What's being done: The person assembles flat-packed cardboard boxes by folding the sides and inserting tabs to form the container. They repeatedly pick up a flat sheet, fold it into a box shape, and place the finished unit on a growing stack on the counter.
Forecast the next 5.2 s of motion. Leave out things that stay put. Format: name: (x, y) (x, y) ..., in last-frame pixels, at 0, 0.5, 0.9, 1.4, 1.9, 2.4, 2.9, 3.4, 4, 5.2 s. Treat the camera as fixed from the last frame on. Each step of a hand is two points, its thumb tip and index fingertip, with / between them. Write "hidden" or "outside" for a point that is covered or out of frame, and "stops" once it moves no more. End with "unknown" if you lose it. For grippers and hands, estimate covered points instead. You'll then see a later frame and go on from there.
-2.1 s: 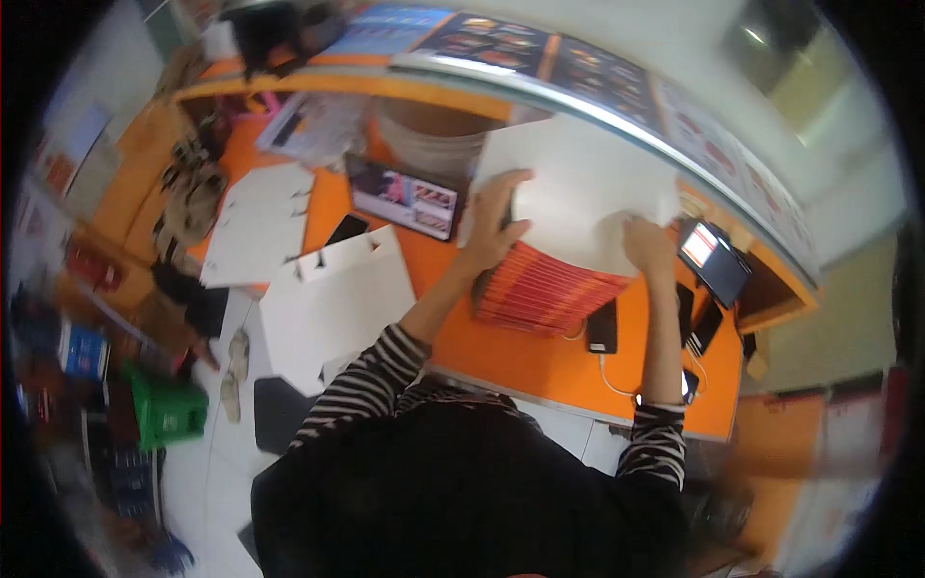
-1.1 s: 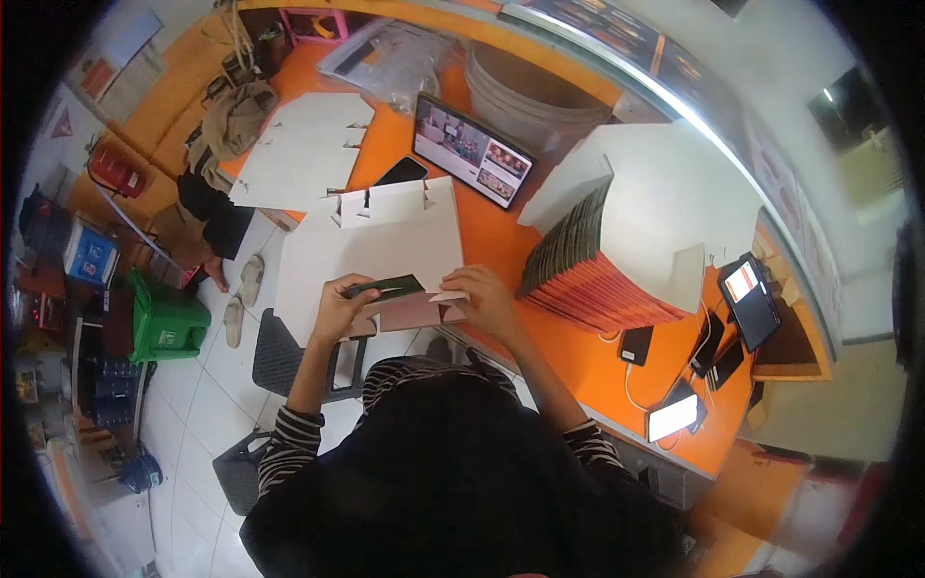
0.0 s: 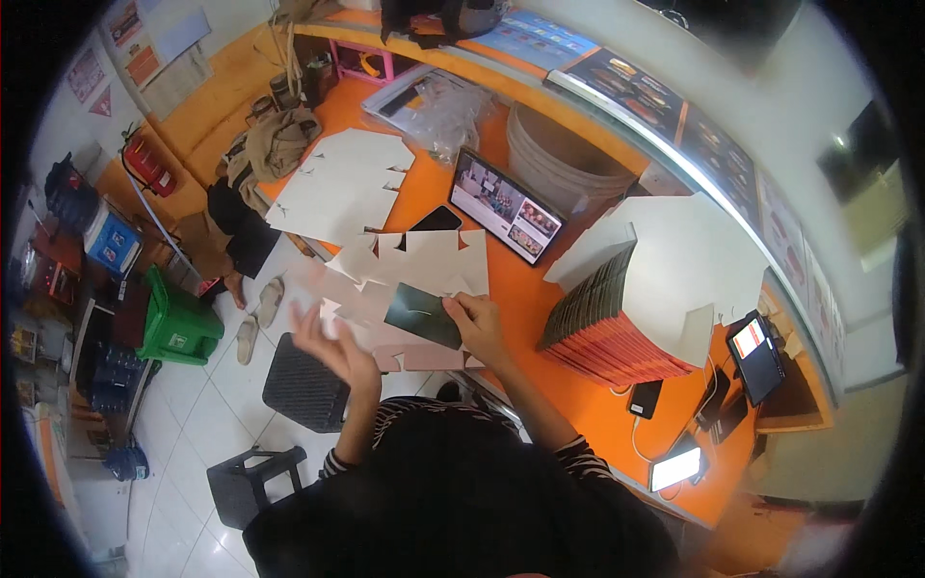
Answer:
red and green cardboard box with white inside: (397, 303) (407, 296) (402, 269) (425, 281) (428, 283) (435, 284) (420, 281) (437, 294) (638, 314) (697, 290)
left hand: (343, 317)/(317, 301) (414, 325)/(414, 296) (388, 342)/(379, 313) (381, 298)/(349, 264) (388, 321)/(386, 311) (419, 310)/(421, 301) (397, 294)/(393, 312) (417, 309)/(407, 327) (587, 424)/(610, 400) (625, 308)/(620, 307)
right hand: (444, 302)/(451, 317) (425, 305)/(435, 316) (420, 311)/(488, 214) (442, 329)/(448, 308) (440, 312)/(448, 300) (438, 310)/(436, 272) (445, 301)/(451, 280) (436, 314)/(437, 291) (670, 346)/(684, 310) (698, 372)/(707, 346)

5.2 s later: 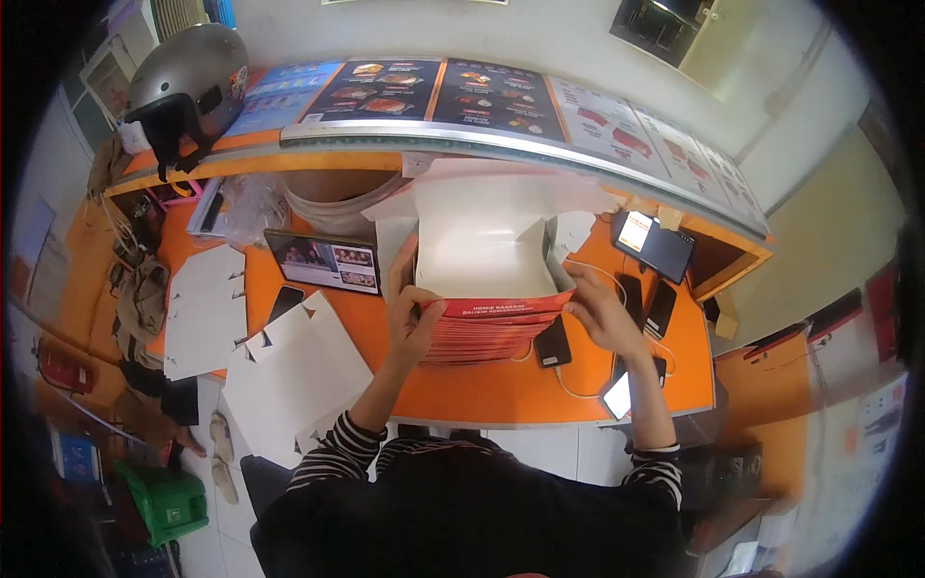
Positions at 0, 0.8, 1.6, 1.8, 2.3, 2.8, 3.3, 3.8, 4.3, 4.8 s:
red and green cardboard box with white inside: (487, 249) (490, 244) (469, 241) stops
red and green cardboard box with white inside: (296, 376) (296, 376) (289, 385) (291, 384) (277, 383) (264, 394) (262, 400) (262, 385) (249, 400) (267, 384)
left hand: (442, 301)/(437, 302) (422, 261)/(422, 214) (371, 408)/(353, 365) (352, 426)/(348, 404) (312, 414)/(310, 407) (262, 407)/(258, 409) (254, 400)/(250, 402) (267, 390)/(257, 378) (285, 429)/(239, 405) (288, 441)/(278, 423)
right hand: (563, 310)/(558, 281) (548, 224)/(546, 237) (442, 351)/(438, 339) (373, 404)/(364, 389) (349, 385)/(347, 378) (278, 405)/(274, 397) (283, 396)/(289, 392) (293, 379)/(309, 389) (260, 410)/(262, 396) (310, 386)/(300, 321)

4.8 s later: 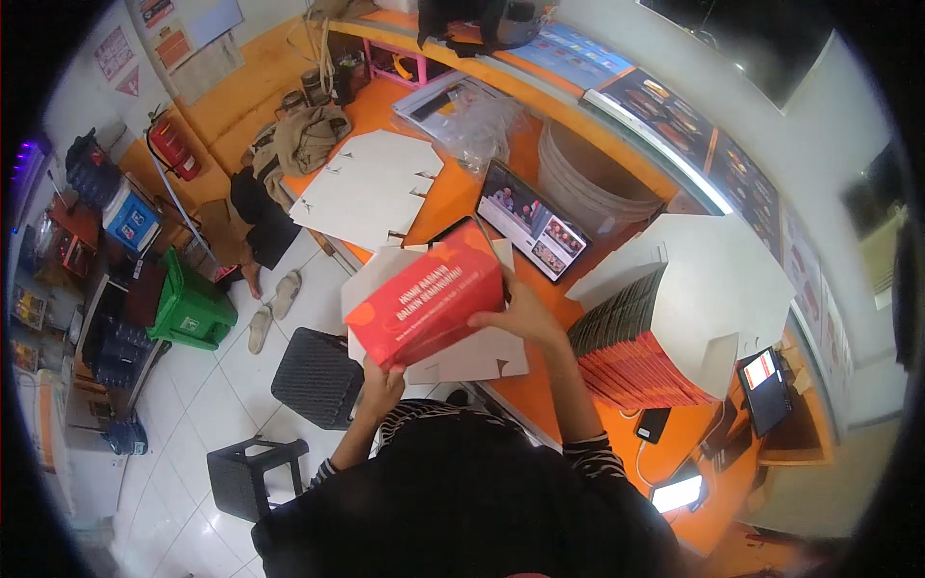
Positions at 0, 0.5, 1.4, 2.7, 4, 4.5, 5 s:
red and green cardboard box with white inside: (428, 296) (464, 306) (461, 308) (482, 336) (734, 325) (736, 318) (724, 327)
left hand: (400, 358)/(399, 335) (412, 323)/(369, 282) (432, 331)/(422, 322) (465, 351)/(443, 368) (654, 337)/(660, 322) (654, 328)/(647, 328) (640, 338)/(631, 340)
right hand: (468, 326)/(490, 261) (458, 352)/(448, 316) (457, 339)/(446, 298) (489, 365)/(492, 323) (762, 366)/(745, 365) (722, 396)/(729, 394) (742, 371)/(728, 379)

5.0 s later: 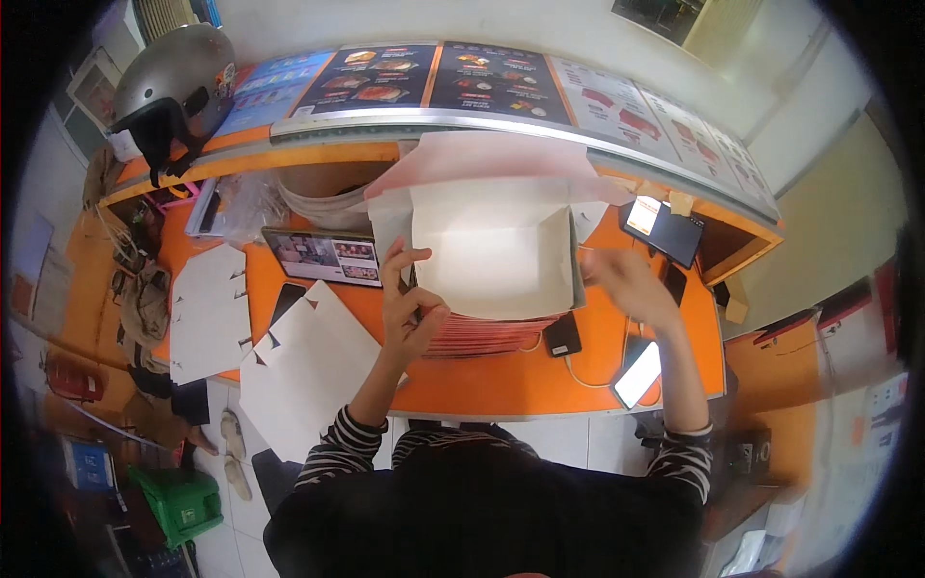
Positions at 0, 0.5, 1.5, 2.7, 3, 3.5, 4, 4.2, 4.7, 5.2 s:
red and green cardboard box with white inside: (491, 246) (490, 240) (456, 236) stops
red and green cardboard box with white inside: (308, 368) (308, 368) (313, 375) (286, 401) (292, 384) (301, 378) (283, 371) (287, 364) (314, 351) (322, 353)
left hand: (442, 303)/(439, 308) (428, 256)/(427, 207) (364, 411)/(356, 397) (285, 395)/(283, 393) (236, 428)/(220, 421) (288, 390)/(278, 375) (305, 425)/(258, 404) (299, 429)/(284, 413) (278, 400)/(230, 389) (300, 416)/(296, 412)
right hand: (580, 254)/(579, 266) (559, 205)/(561, 214) (399, 398)/(395, 389) (301, 399)/(301, 392) (313, 364)/(325, 373) (309, 379)/(320, 385) (277, 410)/(257, 363) (291, 393)/(285, 295) (325, 399)/(313, 379) (328, 384)/(326, 367)

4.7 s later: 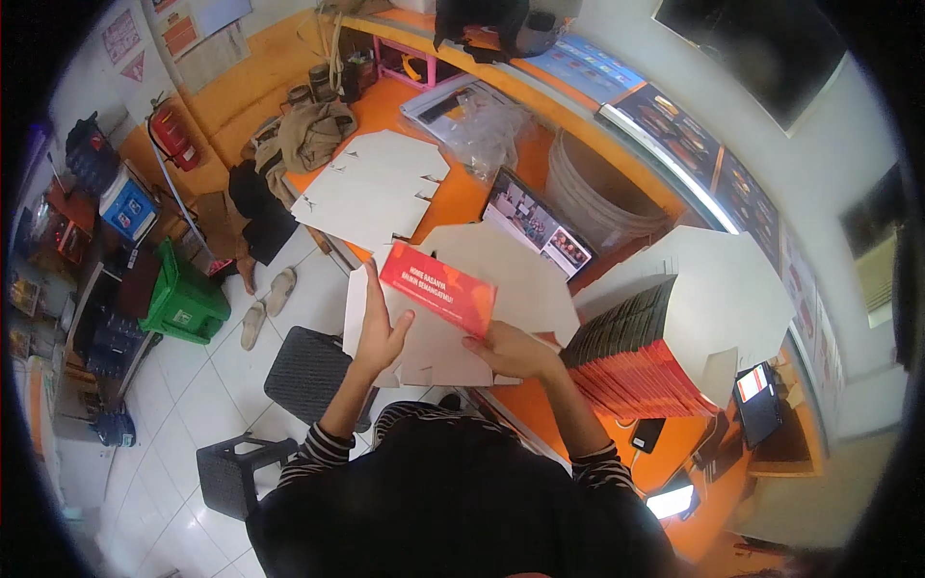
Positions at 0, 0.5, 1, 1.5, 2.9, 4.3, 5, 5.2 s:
red and green cardboard box with white inside: (462, 296) (466, 303) (479, 305) (473, 301) (748, 342) (719, 329) stops
left hand: (417, 314)/(376, 268) (426, 343)/(424, 337) (459, 322)/(457, 311) (449, 302)/(437, 318) (620, 366)/(640, 336) (652, 348)/(642, 350) (676, 327)/(689, 290) (662, 329)/(675, 281)
right hand: (465, 348)/(462, 322) (471, 336)/(478, 321) (474, 328)/(476, 289) (491, 326)/(509, 302) (779, 395)/(766, 376) (755, 360)/(738, 368) (740, 341)/(740, 350) (756, 345)/(756, 349)

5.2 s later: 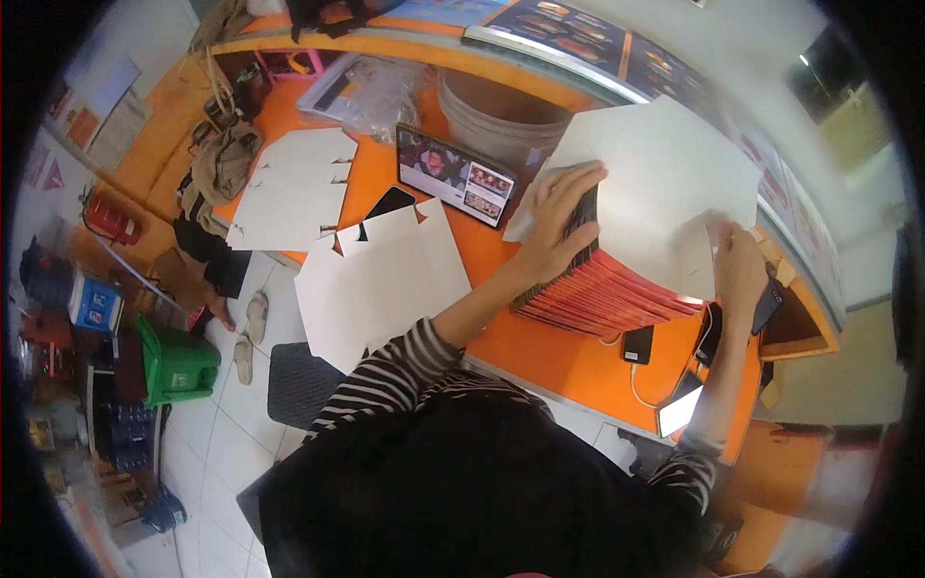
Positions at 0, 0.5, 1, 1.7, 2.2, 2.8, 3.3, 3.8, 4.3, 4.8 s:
red and green cardboard box with white inside: (380, 282) (383, 289) (360, 305) (346, 314) (353, 308) (361, 298) (350, 289) (365, 290) (403, 269) (406, 279)
left hand: (598, 236)/(598, 180) (429, 353)/(430, 333) (401, 336)/(397, 330) (346, 328)/(340, 332) (325, 333)/(303, 326) (360, 303)/(353, 281) (357, 348)/(323, 320) (343, 340)/(334, 320) (361, 311)/(347, 302) (372, 305)/(359, 297)
right hand: (722, 226)/(725, 231) (481, 336)/(473, 326) (463, 332)/(458, 313) (375, 321)/(382, 309) (386, 308)/(399, 312) (387, 299)/(398, 314) (352, 324)/(367, 235) (408, 334)/(403, 315) (410, 310)/(410, 283) (409, 306)/(404, 286)

